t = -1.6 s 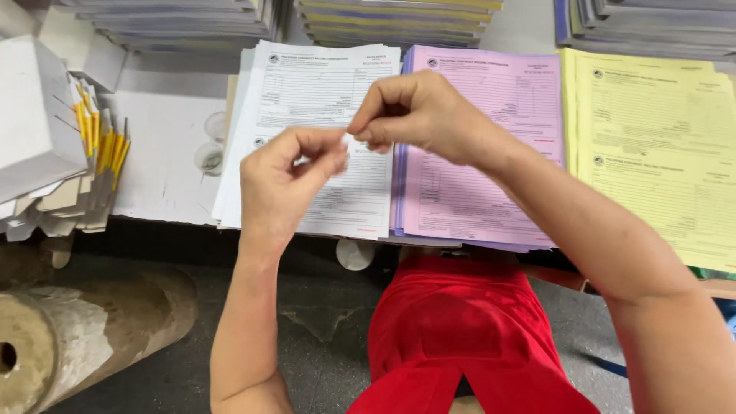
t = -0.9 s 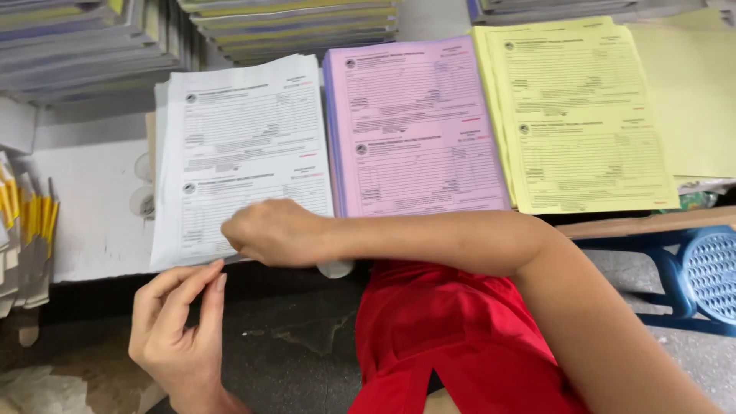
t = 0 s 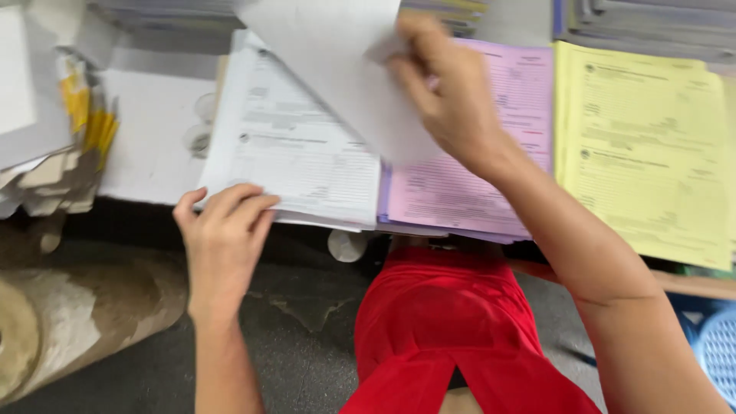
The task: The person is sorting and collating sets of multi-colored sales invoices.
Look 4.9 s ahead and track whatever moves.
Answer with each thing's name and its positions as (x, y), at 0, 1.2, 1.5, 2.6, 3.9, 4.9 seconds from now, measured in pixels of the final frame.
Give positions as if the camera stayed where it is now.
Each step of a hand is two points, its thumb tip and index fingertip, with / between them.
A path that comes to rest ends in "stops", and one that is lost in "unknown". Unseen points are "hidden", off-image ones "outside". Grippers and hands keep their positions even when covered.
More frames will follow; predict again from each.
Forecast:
bundle of collated white, pink and yellow invoices: (345, 63) (719, 175) (685, 182) (657, 90) (609, 97) (660, 160)
white invoice sheet: (299, 149) (465, 141) (461, 158) hidden hidden hidden
white invoice sheet: hidden (356, 136) (356, 136) (307, 133) (474, 157) hidden
white invoice sheet: hidden hidden hidden hidden (326, 127) (277, 144)
left hand: (269, 208)/(269, 198) (446, 236)/(454, 223) (447, 239)/(441, 230) (279, 231)/(283, 218) (450, 244)/(450, 236) (247, 237)/(245, 229)
right hand: (401, 72)/(394, 43) (672, 264)/(667, 246) (649, 270)/(654, 261) (712, 179)/(719, 150) (574, 208)/(562, 186) (654, 259)/(655, 251)

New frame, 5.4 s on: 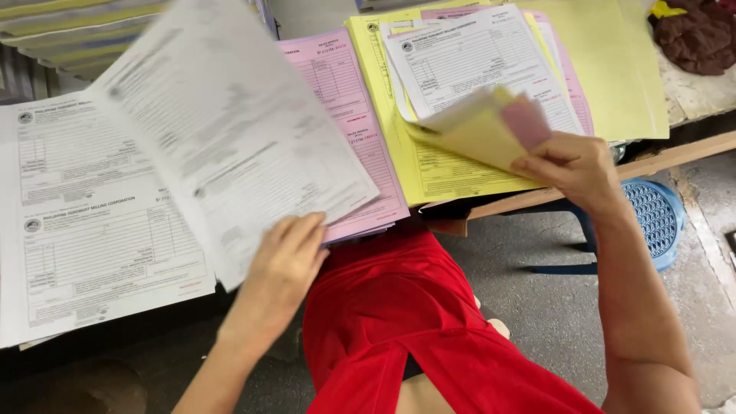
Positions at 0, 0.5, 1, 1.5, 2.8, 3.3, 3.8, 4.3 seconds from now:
bundle of collated white, pink and yellow invoices: (489, 86) (340, 81) (370, 59) (472, 100) (303, 119) (560, 58) (489, 88) (488, 94)
white invoice sheet: (236, 138) (285, 193) hidden hidden hidden hidden hidden hidden
white invoice sheet: (98, 219) (98, 219) (98, 219) (121, 192) hidden hidden hidden hidden
white invoice sheet: hidden hidden hidden hidden (118, 190) (118, 190) (124, 192) (137, 203)
left hand: (308, 255)/(315, 224) (325, 261)/(313, 253) (269, 278)/(244, 220) (127, 300)/(115, 296) (297, 218)/(276, 191) (351, 232)/(338, 178) (137, 305)/(129, 285) (140, 316)/(132, 305)
right hand: (523, 162)/(527, 156) (365, 189)/(346, 177) (463, 73)/outside (506, 193)/(506, 184) (325, 184)/(321, 171) (551, 137)/(535, 105) (519, 167)/(520, 154) (515, 157)/(515, 142)

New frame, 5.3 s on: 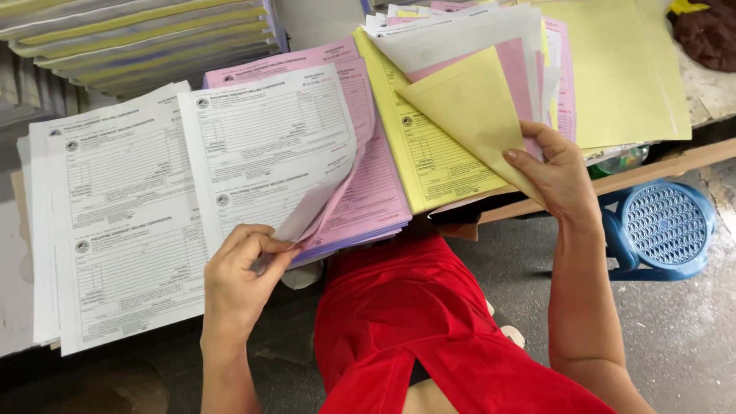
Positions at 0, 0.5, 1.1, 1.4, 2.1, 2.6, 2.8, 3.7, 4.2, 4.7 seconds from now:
bundle of collated white, pink and yellow invoices: (483, 86) (477, 87) (441, 58) (426, 81) (392, 57) (361, 34) (379, 52) (328, 78) (336, 46) (610, 54)
white invoice sheet: (270, 155) (248, 111) (405, 175) (376, 154) hidden hidden hidden hidden hidden hidden
pink invoice sheet: (351, 155) (288, 168) (476, 183) (463, 150) hidden hidden hidden hidden hidden hidden
left hand: (293, 248)/(285, 243) (254, 221)/(243, 232) (434, 206)/(442, 196) (438, 172)/(430, 171) (273, 32)/outside (285, 42)/(259, 3) (291, 78)/outside (226, 74)/(169, 33) (250, 50)/outside (135, 169)/(115, 154)
right hand: (506, 153)/(506, 129) (502, 151)/(507, 120) (486, 144)/(477, 133) (493, 125)/(467, 117) unknown

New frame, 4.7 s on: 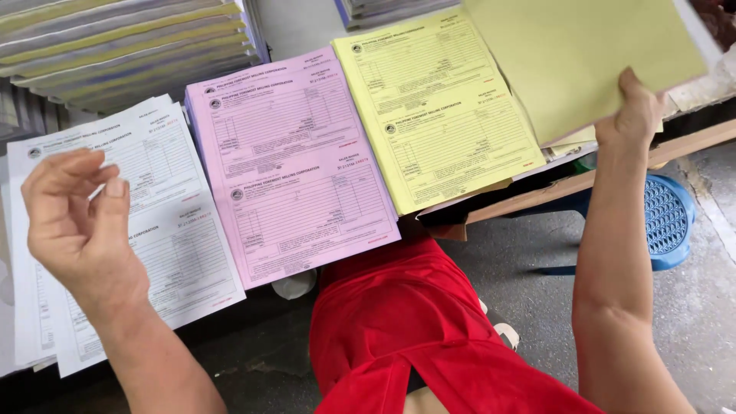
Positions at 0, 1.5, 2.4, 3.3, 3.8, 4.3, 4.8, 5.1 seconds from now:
bundle of collated white, pink and yellow invoices: (587, 58) (562, 88) stops
bundle of collated white, pink and yellow invoices: hidden hidden hidden hidden hidden (142, 236) (308, 161) (346, 161)
left hand: (121, 182)/(100, 167) outside outside (198, 346)/(183, 335) (79, 393)/(113, 400) (158, 338)/(146, 323) (155, 334)/(146, 315) (156, 341)/(147, 317)
right hand: (621, 64)/(647, 45) outside outside (177, 346)/(184, 324) (187, 295)/(175, 283) (188, 255)/(181, 246) (357, 271)/(341, 250) (365, 255)/(368, 245)

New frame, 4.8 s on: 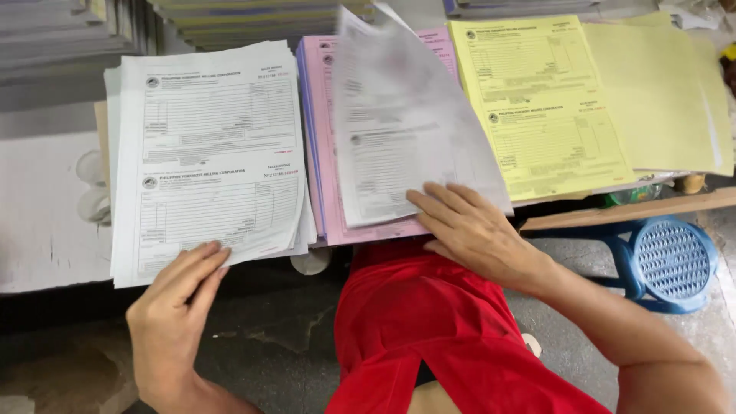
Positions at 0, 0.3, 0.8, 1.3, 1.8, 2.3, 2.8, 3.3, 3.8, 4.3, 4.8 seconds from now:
bundle of collated white, pink and yellow invoices: (408, 127) (434, 136) (551, 80) (564, 118) (495, 83) (406, 86) (573, 110) (560, 96) (552, 64) (370, 131) (406, 73)
white invoice sheet: (213, 161) (213, 163) (229, 116) (364, 153) (367, 155) hidden hidden hidden hidden hidden hidden
white invoice sheet: hidden hidden (178, 167) (178, 167) (178, 167) (178, 167) (193, 163) (356, 123) (366, 142) hidden hidden
left hand: (220, 268)/(217, 246) (218, 275)/(213, 250) (250, 219)/(258, 205) (379, 248)/(380, 237) (367, 247)/(379, 234) (203, 272)/(199, 236) (176, 247)/(156, 228) (377, 239)/(383, 218) (372, 236)/(364, 230) (359, 232)/(359, 221) (407, 245)/(414, 201)
right hand: (432, 244)/(420, 220) (431, 232)/(437, 223) (567, 137)/(615, 101) (568, 212)/(575, 200) (484, 183)/(471, 157) (488, 134)/(544, 60) (565, 212)/(575, 185) (581, 202)/(585, 191) (533, 128)/(507, 106) (379, 235)/(381, 214) (467, 96)/(444, 26)

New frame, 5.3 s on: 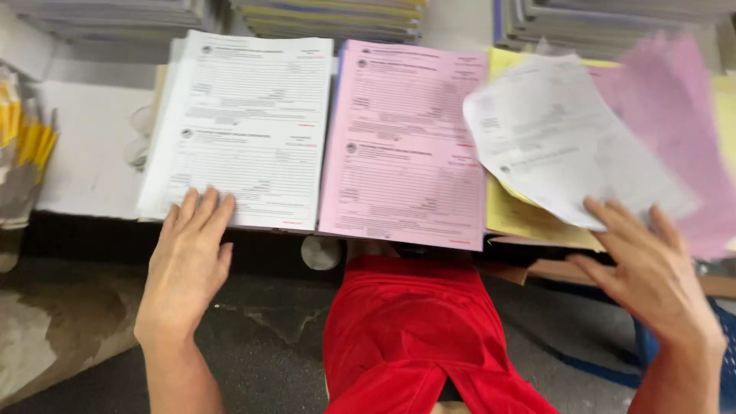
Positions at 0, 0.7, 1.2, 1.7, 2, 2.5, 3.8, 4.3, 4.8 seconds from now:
bundle of collated white, pink and yellow invoices: (598, 144) (594, 151) (606, 130) (444, 141) (433, 142) hidden (620, 159) (583, 156) outside
white invoice sheet: (244, 132) (262, 118) (417, 147) (341, 192) (399, 206) (394, 133) (383, 143) (453, 144) (524, 145)
pink invoice sheet: hidden hidden hidden hidden hidden (423, 203) (473, 151) (360, 96) (601, 169)
left hand: (238, 239)/(235, 194) (240, 202)/(241, 186) (396, 245)/(410, 233) (407, 240)/(407, 227) (370, 226)/(381, 204) (307, 185)/(306, 184) (384, 249)/(394, 230) (337, 193)/(334, 164) (510, 250)/(526, 226)
right hand: (591, 247)/(603, 250) (613, 215)/(616, 218) (553, 188)/(544, 166) (439, 226)/(442, 216) (441, 214)/(450, 203) unknown

